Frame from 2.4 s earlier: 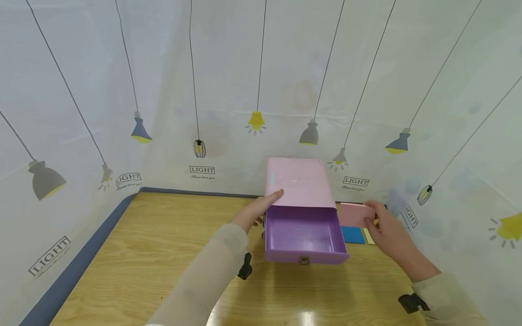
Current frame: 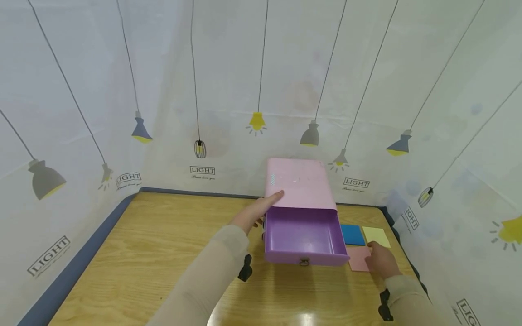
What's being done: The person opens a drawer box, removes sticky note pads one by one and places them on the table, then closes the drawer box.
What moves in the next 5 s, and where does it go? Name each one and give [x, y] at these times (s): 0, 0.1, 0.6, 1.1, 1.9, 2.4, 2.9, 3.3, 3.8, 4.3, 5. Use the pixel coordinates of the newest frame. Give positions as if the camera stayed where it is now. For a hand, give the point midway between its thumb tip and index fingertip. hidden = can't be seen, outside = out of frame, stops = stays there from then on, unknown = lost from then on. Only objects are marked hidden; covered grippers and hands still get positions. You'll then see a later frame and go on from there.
right hand: [364, 248] [364, 247] [364, 248] [364, 250] [364, 252] [365, 252] [362, 247] [355, 245] [347, 236] [336, 243] [335, 246]

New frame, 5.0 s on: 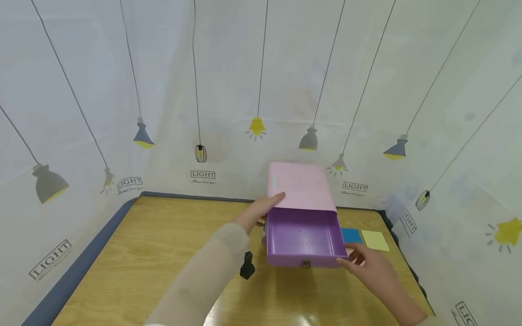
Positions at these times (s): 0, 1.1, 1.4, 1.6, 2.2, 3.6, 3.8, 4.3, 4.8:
purple plastic drawer: [305, 241] [301, 227] [300, 222] [301, 221] [299, 215] stops
right hand: [334, 248] [331, 232] [329, 222] [330, 213] [326, 206] [307, 235] [301, 239] [293, 238] [292, 237]

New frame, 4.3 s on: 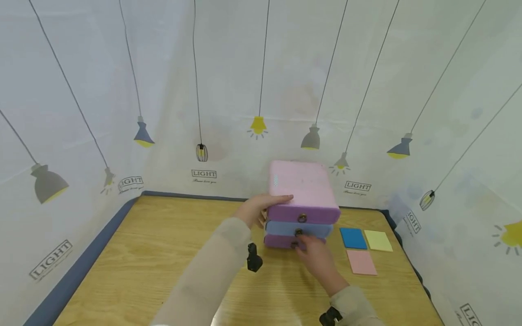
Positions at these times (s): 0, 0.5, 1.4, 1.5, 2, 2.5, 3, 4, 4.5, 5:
light blue plastic drawer: [299, 230] [298, 230] [299, 236] [299, 238] [301, 243] [302, 248] [304, 256] stops
right hand: [295, 238] [294, 237] [296, 250] [297, 255] [299, 268] [300, 279] [305, 295] [297, 294] [297, 295] [303, 283]

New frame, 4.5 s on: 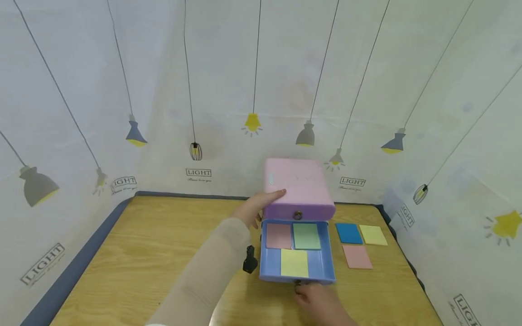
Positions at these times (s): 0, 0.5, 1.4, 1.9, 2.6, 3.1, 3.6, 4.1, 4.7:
right hand: [293, 291] [299, 280] [302, 260] [301, 259] [299, 252] [299, 253] [299, 239] [303, 242] [305, 243]

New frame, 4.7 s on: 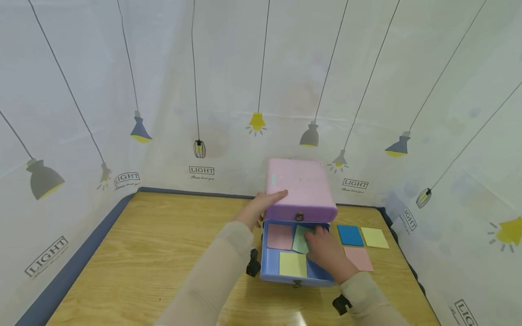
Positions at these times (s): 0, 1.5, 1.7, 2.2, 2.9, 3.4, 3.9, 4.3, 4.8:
green sticky note pad: [303, 240] [308, 247] [308, 250] [324, 241] [355, 244] [373, 249] [381, 261] [387, 265] [387, 262]
right hand: [307, 243] [312, 242] [313, 243] [332, 237] [363, 235] [378, 244] [384, 253] [390, 257] [392, 253]

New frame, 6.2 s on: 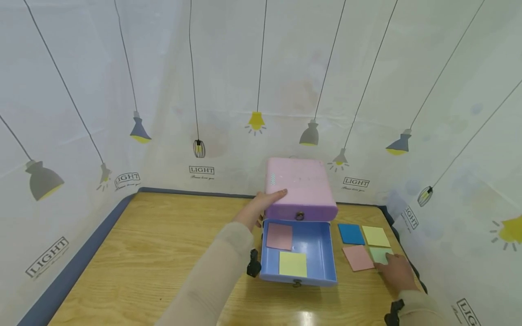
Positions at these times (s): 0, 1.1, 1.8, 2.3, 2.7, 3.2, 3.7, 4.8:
right hand: [376, 255] [349, 255] [351, 255] [368, 250] unknown

